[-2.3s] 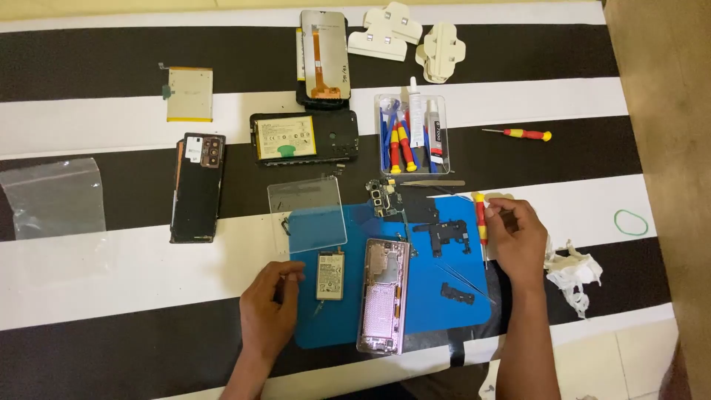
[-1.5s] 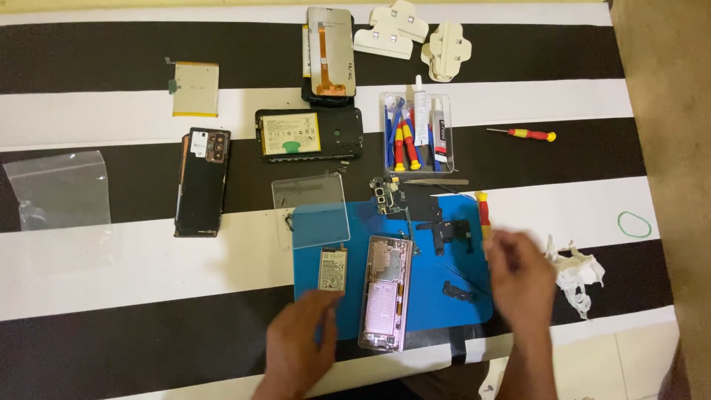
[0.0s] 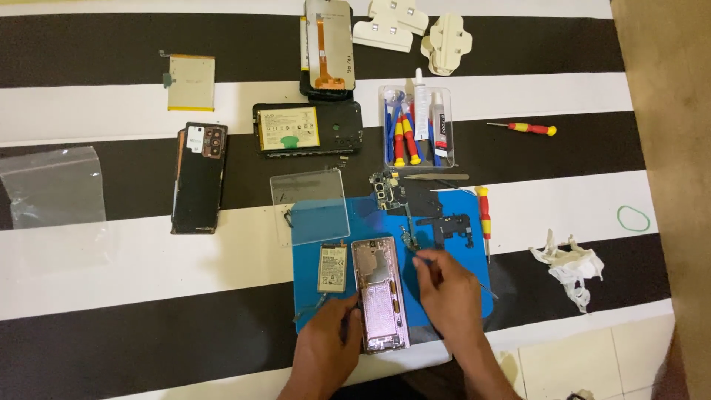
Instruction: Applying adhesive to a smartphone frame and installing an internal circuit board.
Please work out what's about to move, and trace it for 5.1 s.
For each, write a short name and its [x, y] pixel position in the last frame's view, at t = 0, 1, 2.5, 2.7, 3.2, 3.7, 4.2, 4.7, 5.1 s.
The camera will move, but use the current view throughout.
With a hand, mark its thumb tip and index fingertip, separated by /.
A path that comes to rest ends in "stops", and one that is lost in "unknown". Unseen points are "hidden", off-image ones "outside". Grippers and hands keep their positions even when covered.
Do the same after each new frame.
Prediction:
small green circuit board: [410, 241] [409, 264] [411, 262] [412, 262] [411, 263] [410, 262] [411, 270] [408, 268] [408, 260]
left hand: [357, 315]/[358, 299] [359, 312]/[359, 304] [360, 313]/[358, 304] [359, 313]/[359, 305] [359, 312]/[360, 302] [359, 314]/[358, 299] [354, 311]/[357, 301] [373, 351]/[362, 304] [374, 345]/[360, 292]
right hand: [415, 266]/[419, 257] [416, 278]/[417, 274] [422, 274]/[418, 266] [422, 274]/[419, 265] [421, 274]/[417, 266] [423, 274]/[417, 264] [423, 277]/[419, 267] [418, 277]/[416, 268] [420, 269]/[416, 261]

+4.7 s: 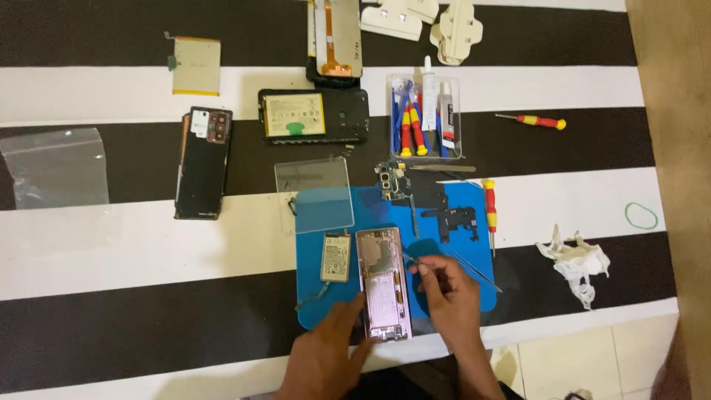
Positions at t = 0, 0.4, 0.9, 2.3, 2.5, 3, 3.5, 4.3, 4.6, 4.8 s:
pink smartphone frame: [384, 284] [384, 274] [386, 262] stops
small green circuit board: [411, 260] [411, 252] [417, 256] [393, 286] [391, 291] [389, 311] [388, 316] [397, 319] [389, 313] [386, 312]
left hand: [374, 342]/[364, 295] [375, 336]/[362, 283] [375, 320]/[363, 278] [375, 300]/[377, 283] [374, 301]/[378, 294] [371, 321]/[371, 314] [370, 325]/[370, 314] [377, 340]/[381, 326] [375, 325]/[376, 309] [373, 323]/[373, 307]
right hand: [422, 269]/[419, 260] [423, 261]/[420, 253] [429, 267]/[427, 254] [404, 295]/[405, 284] [403, 294]/[403, 286] [404, 321]/[409, 310] [403, 326]/[408, 315] [417, 329]/[419, 321] [391, 327]/[397, 304] [390, 325]/[393, 304]

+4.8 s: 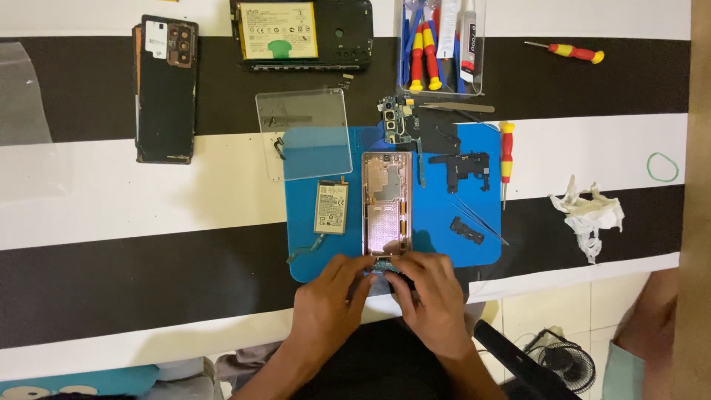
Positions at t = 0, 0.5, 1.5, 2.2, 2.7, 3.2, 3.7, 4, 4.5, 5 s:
right hand: [389, 279]/[393, 258] [387, 274]/[390, 253] [408, 271]/[405, 265] [413, 264]/[408, 263] [419, 257]/[414, 257] [408, 264]/[405, 261] [406, 267]/[406, 263] [405, 270]/[406, 260] [405, 273]/[404, 263] [404, 271]/[395, 248]

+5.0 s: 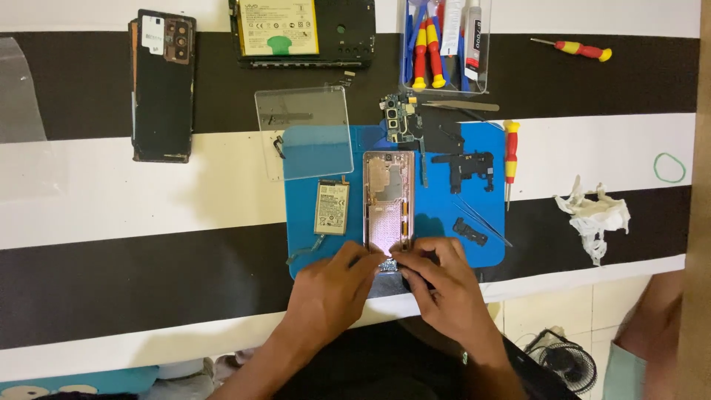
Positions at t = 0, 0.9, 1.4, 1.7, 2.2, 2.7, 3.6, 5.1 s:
pink smartphone frame: [389, 212] [389, 212] [389, 212] [389, 212] [389, 212] [389, 212] [400, 222] [400, 243]
small green circuit board: [388, 266] [386, 266] [386, 265] [386, 266] [386, 264] [385, 262] [425, 251] [444, 213]
left hand: [374, 268]/[381, 257] [375, 262]/[372, 260] [375, 262]/[370, 261] [378, 262]/[372, 263] [378, 248]/[373, 249] [375, 228]/[424, 209] [362, 242]/[406, 196] [404, 276]/[371, 222]
right hand: [406, 273]/[397, 251] [400, 277]/[394, 255] [403, 274]/[402, 255] [403, 277]/[402, 261] [403, 276]/[403, 260] [405, 285]/[416, 257] [404, 275]/[459, 219] [458, 240]/[442, 162]

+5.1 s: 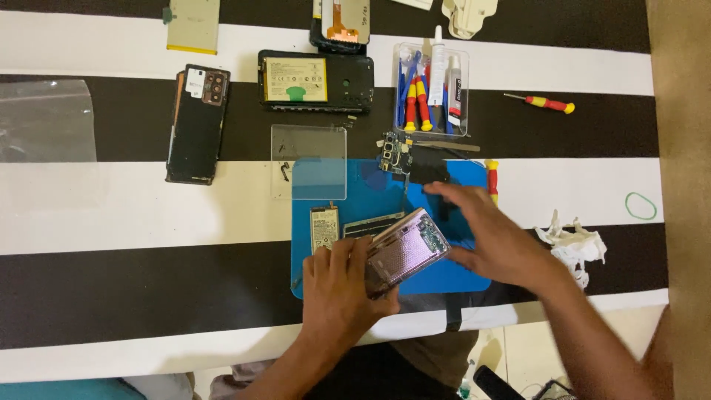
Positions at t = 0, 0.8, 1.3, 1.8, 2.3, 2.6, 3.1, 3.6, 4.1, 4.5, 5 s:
pink smartphone frame: [391, 258] [388, 242] [395, 247] [401, 266] [393, 274] [387, 276] [393, 276] [394, 278] [388, 266] [382, 256] [395, 260]
small green circuit board: [431, 234] hidden hidden hidden hidden hidden hidden hidden hidden [406, 227] [402, 211]
silver battery with black adhesive strips: [372, 227] [405, 251] [411, 255] [404, 267] [392, 266] [382, 274] [391, 273] [392, 275] [390, 265] hidden hidden
left hand: [396, 294]/[366, 241] [379, 267]/[381, 232] [391, 270]/[387, 238] [387, 285]/[415, 255] [392, 284]/[401, 287] [382, 284]/[396, 272] [397, 285]/[411, 301] [393, 285]/[394, 301] [392, 287]/[385, 298] [389, 286]/[357, 242] [379, 284]/[367, 254]
right hand: [445, 260]/[429, 189] [422, 222]/[416, 223] [417, 245]/[413, 223] [405, 281]/[415, 249] [403, 275]/[411, 244] [402, 264]/[423, 214] [401, 259]/[395, 230] [398, 252]/[397, 229] [401, 261]/[391, 222] [402, 281]/[401, 270] [418, 247]/[410, 242]

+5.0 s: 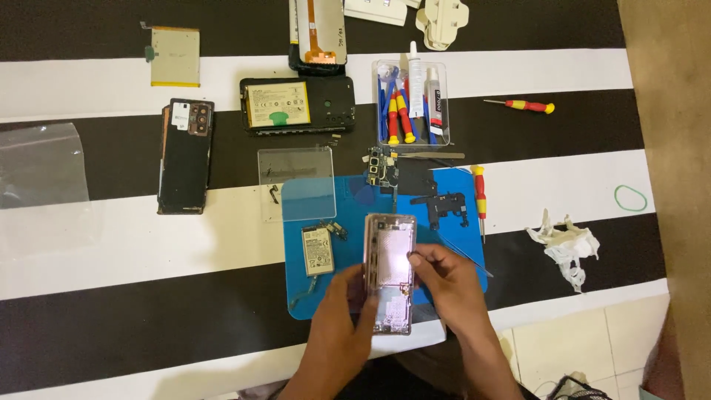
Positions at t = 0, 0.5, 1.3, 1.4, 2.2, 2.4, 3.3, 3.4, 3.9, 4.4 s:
pink smartphone frame: [389, 274] [381, 283] [378, 284] [379, 284] [386, 290] [374, 288] [370, 278] stops
small green circuit board: [392, 224] [380, 235] [375, 236] [375, 235] [384, 236] hidden hidden hidden hidden hidden
left hand: [375, 300]/[362, 269] [360, 295]/[365, 283] [359, 294]/[355, 273] [360, 295]/[355, 273] [386, 311]/[376, 265] [389, 315]/[370, 259] [356, 288]/[354, 250] [360, 289]/[352, 251] [375, 302]/[359, 264] [364, 315]/[356, 282]
right hand: [412, 259]/[404, 254] [403, 267]/[393, 261] [397, 271]/[397, 247] [397, 268]/[399, 248] [387, 273]/[398, 270] [369, 268]/[381, 275] [374, 281]/[372, 233] [375, 281]/[372, 235] [393, 264]/[389, 243] [378, 249]/[379, 245]

